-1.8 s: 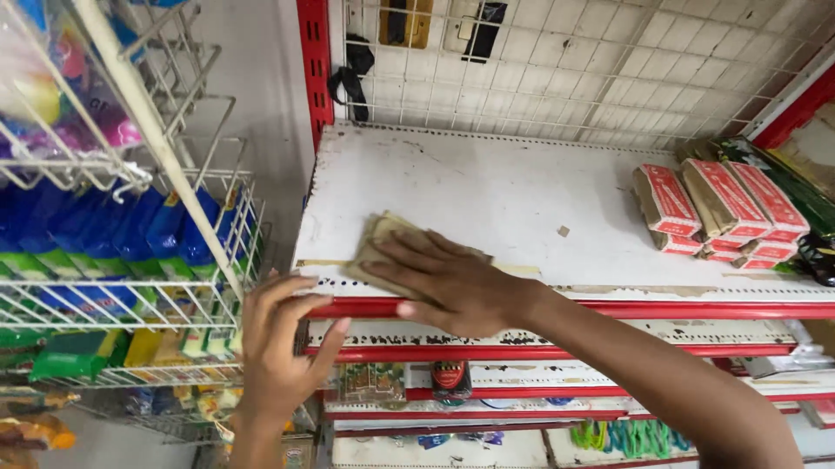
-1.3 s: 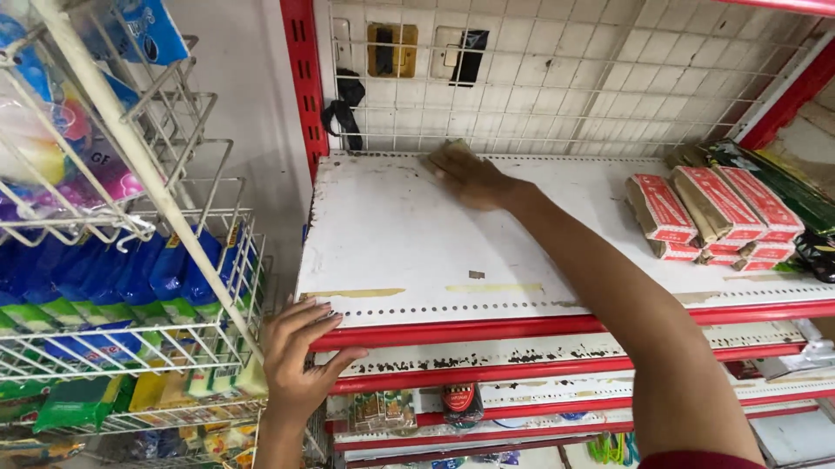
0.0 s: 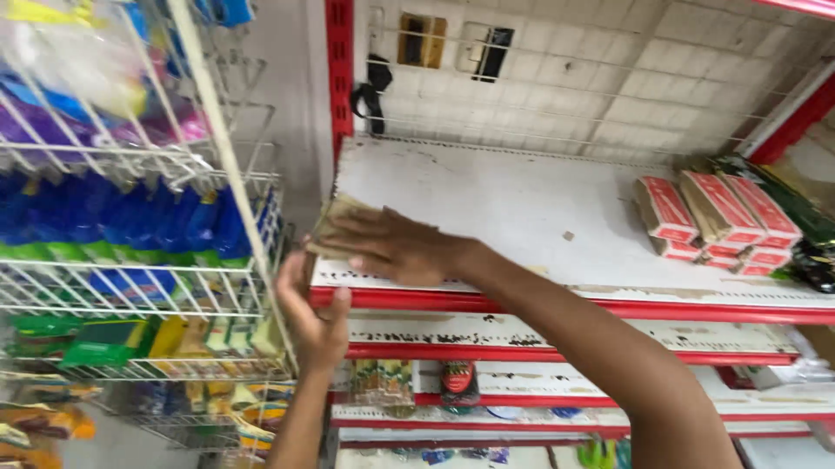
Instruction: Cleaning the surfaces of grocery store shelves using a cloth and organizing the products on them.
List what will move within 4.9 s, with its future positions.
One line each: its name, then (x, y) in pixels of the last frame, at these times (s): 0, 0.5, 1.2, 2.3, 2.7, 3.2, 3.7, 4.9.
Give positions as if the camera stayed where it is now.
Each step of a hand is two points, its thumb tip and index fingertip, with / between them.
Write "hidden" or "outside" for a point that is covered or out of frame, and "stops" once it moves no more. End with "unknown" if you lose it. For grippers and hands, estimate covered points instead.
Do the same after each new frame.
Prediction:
folded khaki cloth: (346, 228) (369, 157) (525, 188) (460, 158) (337, 193) (356, 170) (488, 168) (563, 249)
left hand: (346, 290)/(294, 259) (345, 301)/(336, 285) (338, 305)/(326, 283) (343, 301)/(338, 284) (333, 298)/(327, 273) (334, 298)/(314, 275) (334, 301)/(310, 275) (315, 317)/(293, 283)
right hand: (348, 269)/(321, 246) (357, 174)/(344, 151) (516, 210)/(488, 188) (454, 174)/(434, 156) (342, 215)/(306, 202) (348, 189)/(325, 178) (478, 186)/(453, 169) (558, 282)/(539, 260)

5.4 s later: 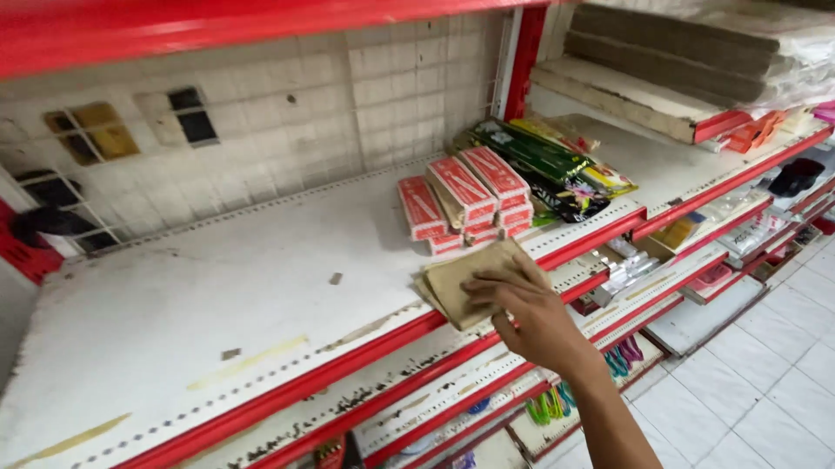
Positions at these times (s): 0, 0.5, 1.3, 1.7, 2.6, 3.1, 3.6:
folded khaki cloth: (480, 281) (505, 304) (491, 313) stops
stack of red and white boxes: (465, 198) (465, 198) (456, 192) (454, 192) (413, 211) (237, 289) (114, 303)
right hand: (494, 306)/(474, 301) (502, 315)/(486, 308) (506, 240)/(489, 161) (506, 238)/(487, 163) (461, 257)/(441, 178) (304, 348)/(258, 261) (173, 348)/(116, 274)

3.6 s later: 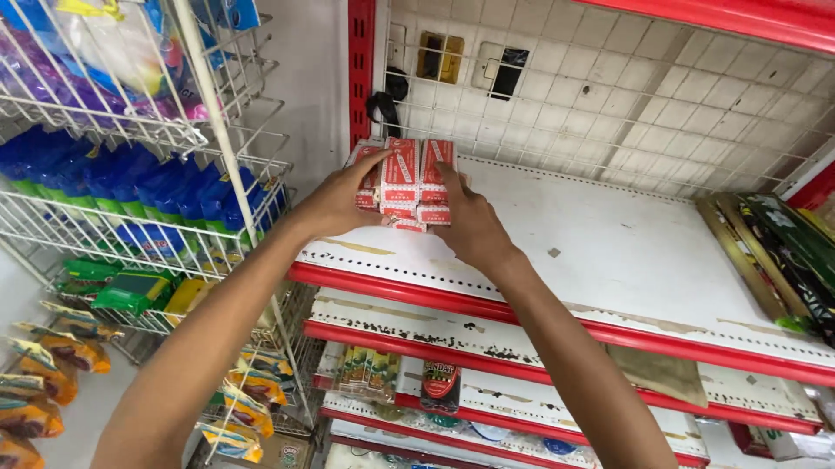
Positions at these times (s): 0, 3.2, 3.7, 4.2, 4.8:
folded khaki cloth: (659, 374) (659, 374) (659, 374) (659, 374) (740, 441)
stack of red and white boxes: (404, 182) (441, 187) stops
pile of green, black and yellow incense packets: (776, 261) (698, 242) (567, 224) (573, 229) (573, 229)
right hand: (434, 229)/(437, 164) (737, 245)/(737, 226) (606, 218)/(605, 196) (645, 402)/(646, 383) (761, 411)/(749, 400)

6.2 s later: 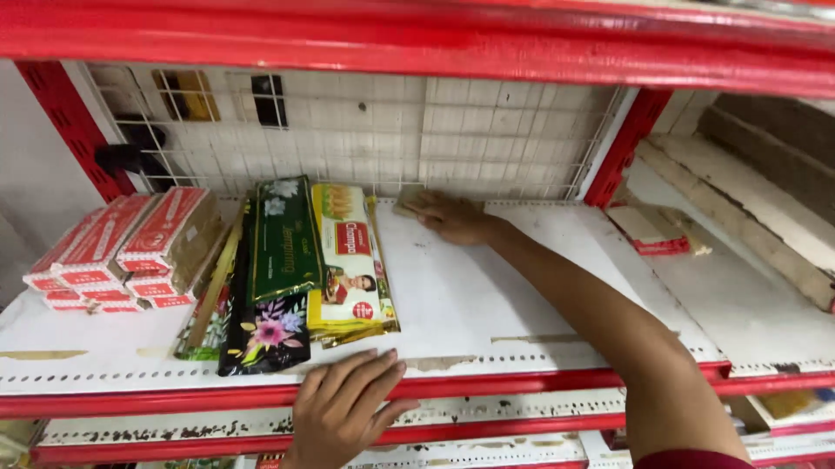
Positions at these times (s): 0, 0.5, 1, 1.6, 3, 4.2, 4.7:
folded khaki cloth: (420, 203) (476, 316) (560, 234) (512, 208) (466, 329) (689, 311) (621, 239)
left hand: (417, 400)/(399, 366) (410, 396)/(398, 363) (415, 394)/(396, 364) (403, 400)/(384, 364) (399, 399)/(390, 363) (720, 328)/(685, 351) (679, 250)/(617, 247)
right hand: (420, 218)/(406, 203) (476, 358)/(441, 335) (559, 259)/(552, 233) (491, 211)/(483, 205) (455, 370)/(458, 322) (739, 379)/(726, 373) (736, 379)/(724, 364)

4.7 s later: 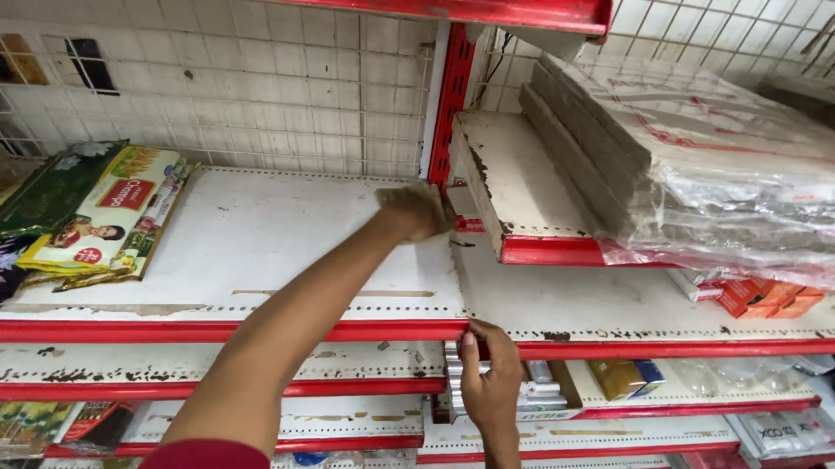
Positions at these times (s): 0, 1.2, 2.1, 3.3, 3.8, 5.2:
folded khaki cloth: (415, 211) (425, 236) (249, 205) (361, 197) (414, 238) (354, 269)
left hand: (462, 221)/(418, 220) (442, 258)/(420, 268) (266, 216)/(263, 204) (394, 199)/(376, 178) (449, 266)/(456, 232) (372, 287)/(385, 254)

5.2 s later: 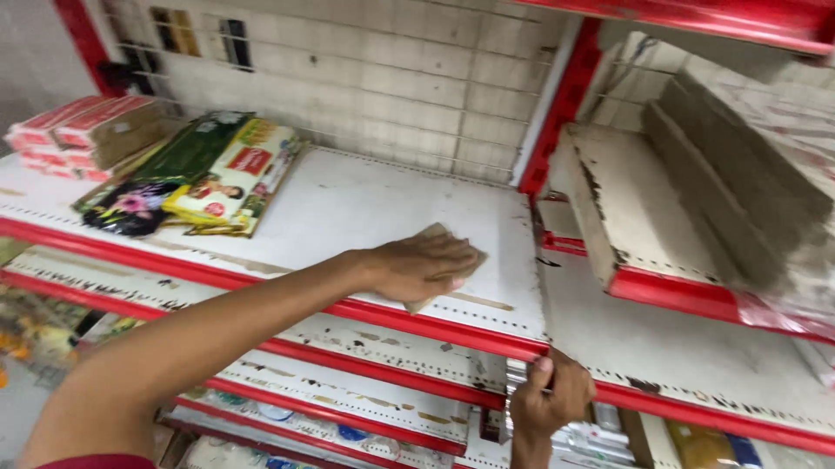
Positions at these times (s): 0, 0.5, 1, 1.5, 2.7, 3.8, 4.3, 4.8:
folded khaki cloth: (441, 264) (332, 207) (427, 199) (493, 235) (445, 194) (404, 295) (346, 209) (364, 191)
left hand: (458, 287)/(473, 255) (361, 218)/(365, 188) (460, 203)/(448, 183) (491, 261)/(486, 258) (461, 201)/(457, 190) (396, 329)/(426, 299) (360, 217)/(364, 213) (386, 209)/(380, 194)
right hand: (548, 356)/(537, 360) (560, 368)/(553, 364) (556, 374)/(540, 376) (551, 370)/(540, 367) (553, 367)/(547, 363) (545, 366)/(537, 371) (554, 370)/(547, 368) (551, 373)/(544, 375)

